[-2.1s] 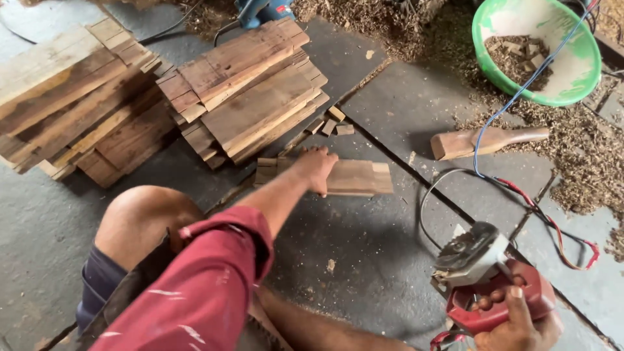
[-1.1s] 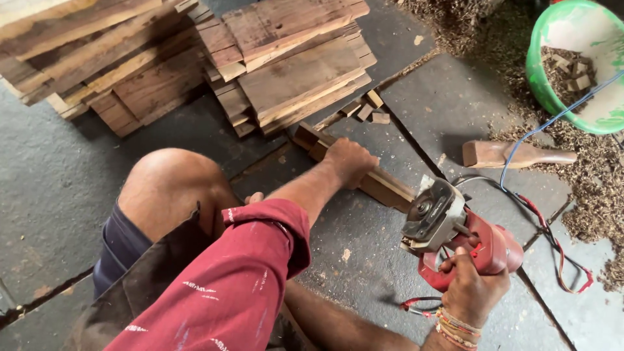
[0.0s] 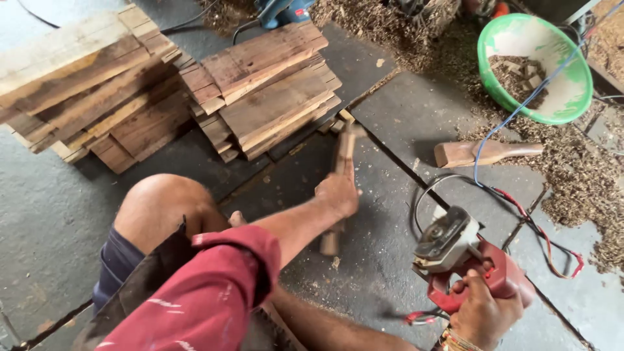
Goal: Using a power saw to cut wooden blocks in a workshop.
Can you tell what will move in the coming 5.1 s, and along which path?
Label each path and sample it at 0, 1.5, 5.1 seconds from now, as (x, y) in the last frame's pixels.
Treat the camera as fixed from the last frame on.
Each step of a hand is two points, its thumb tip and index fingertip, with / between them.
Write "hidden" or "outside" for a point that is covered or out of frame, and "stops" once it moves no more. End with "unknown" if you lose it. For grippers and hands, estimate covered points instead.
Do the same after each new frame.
red handheld power saw: (470, 261) (438, 240) hidden
brown notched wooden plank: (338, 187) (335, 186) (288, 99)
reddish notched wooden plank: (146, 132) (146, 132) (182, 136)
left hand: (357, 191)/(345, 159) (350, 192)/(353, 187) (155, 174)/(146, 165)
right hand: (473, 271)/(482, 263) (441, 251)/(447, 247) unknown

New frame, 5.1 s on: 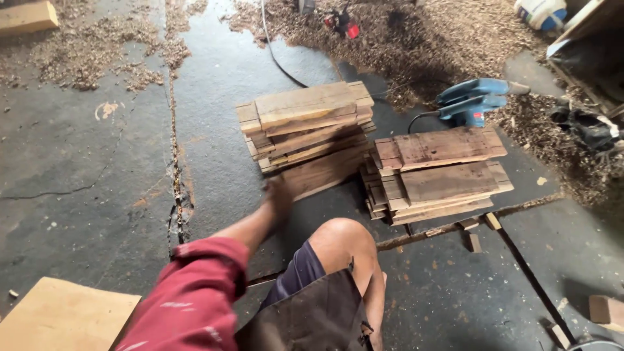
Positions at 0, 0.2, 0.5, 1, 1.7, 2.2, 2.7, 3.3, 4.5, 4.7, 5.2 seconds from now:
reddish notched wooden plank: (317, 175) (278, 209) (259, 233) (252, 209) (475, 291) (463, 287) (454, 280) (449, 278) (473, 272) (474, 292) (447, 292)
left hand: (283, 197)/(279, 187) (250, 245)/(244, 240) (265, 271)/(240, 226) (243, 221)/(245, 195) (468, 296)/(488, 284) (453, 297)/(471, 285) (452, 285)/(463, 284) (455, 282)/(462, 283) (469, 284)/(473, 251) (471, 314)/(484, 285) (427, 295)/(460, 294)

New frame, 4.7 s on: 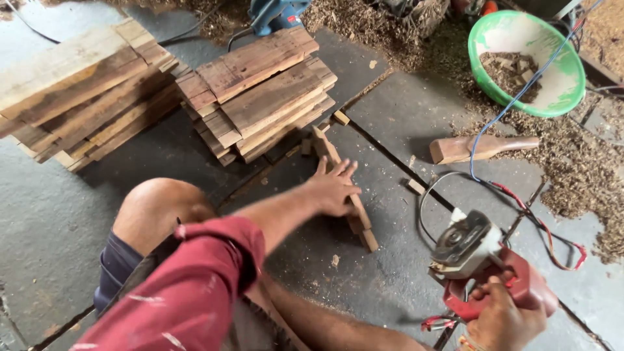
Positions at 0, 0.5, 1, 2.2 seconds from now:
red handheld power saw: (487, 268) (503, 272) (448, 250) (420, 206)
reddish notched wooden plank: (344, 189) (336, 200) (337, 189) (326, 185)
left hand: (348, 208)/(353, 180) (322, 211)/(349, 197) (338, 201)/(345, 186) (333, 187)/(346, 185)
right hand: (492, 276)/(502, 273) (510, 288)/(525, 280) (452, 260)/(461, 252) (427, 218)/(434, 212)

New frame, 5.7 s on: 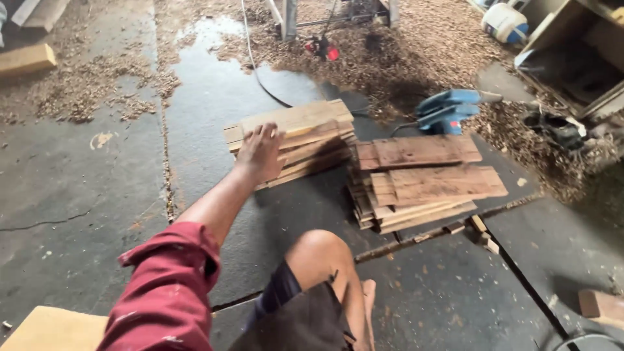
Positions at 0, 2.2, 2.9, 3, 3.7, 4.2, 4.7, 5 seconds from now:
pale notched wooden plank: (290, 124) (452, 287) (442, 279) (439, 277) (439, 275) (437, 274) (448, 288) (447, 290)
left hand: (286, 163)/(284, 137) (444, 294)/(460, 275) (439, 289)/(452, 278) (441, 290)/(451, 278) (441, 282)/(449, 279) (441, 280)/(445, 275) (456, 314)/(465, 280) (448, 275)/(457, 278)

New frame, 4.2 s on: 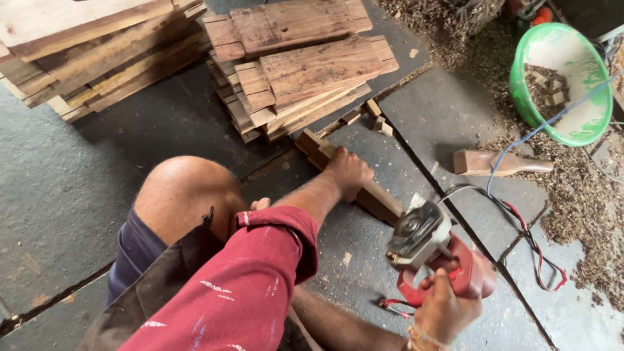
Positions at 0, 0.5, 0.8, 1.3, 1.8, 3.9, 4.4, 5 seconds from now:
red handheld power saw: (439, 252) (486, 310) (497, 312) (455, 276) (452, 255) hidden hidden hidden
pale notched wooden plank: (351, 177) (366, 193) (368, 195) (361, 190) (355, 185) (313, 25) (317, 16) (306, 18)
wooden plank with dark knot hole: (83, 15) (83, 15) (83, 15) (83, 15) (83, 15) (83, 15) (83, 15) outside
left hand: (354, 182)/(359, 176) (369, 213)/(377, 179) (362, 177)/(369, 178) (356, 199)/(370, 182) (355, 191)/(366, 183) (317, 39)/outside (306, 32)/(290, 1) (104, 49)/(70, 0)
right hand: (444, 268)/(457, 260) (487, 329)/(498, 326) (499, 334)/(524, 333) (456, 293)/(462, 290) (452, 272)/(464, 260) unknown

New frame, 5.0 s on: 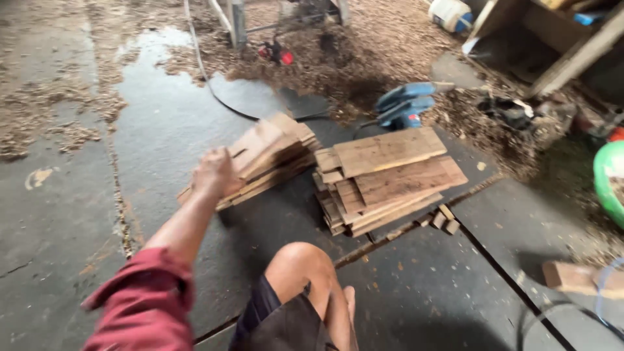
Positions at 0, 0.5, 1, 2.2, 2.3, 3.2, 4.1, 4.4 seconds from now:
red handheld power saw: hidden outside outside (528, 347) (527, 346) outside outside outside
wooden plank with dark knot hole: (239, 158) (431, 281) (435, 291) (409, 278) (408, 277) (426, 270) (432, 291) (423, 283)
left hand: (238, 180)/(226, 154) (398, 294)/(417, 245) (418, 295)/(432, 272) (414, 282)/(420, 278) (413, 282)/(419, 278) (428, 283)/(417, 250) (432, 308)/(439, 285) (424, 291)/(435, 284)
right hand: (346, 295)/(326, 287) outside outside outside outside outside outside outside

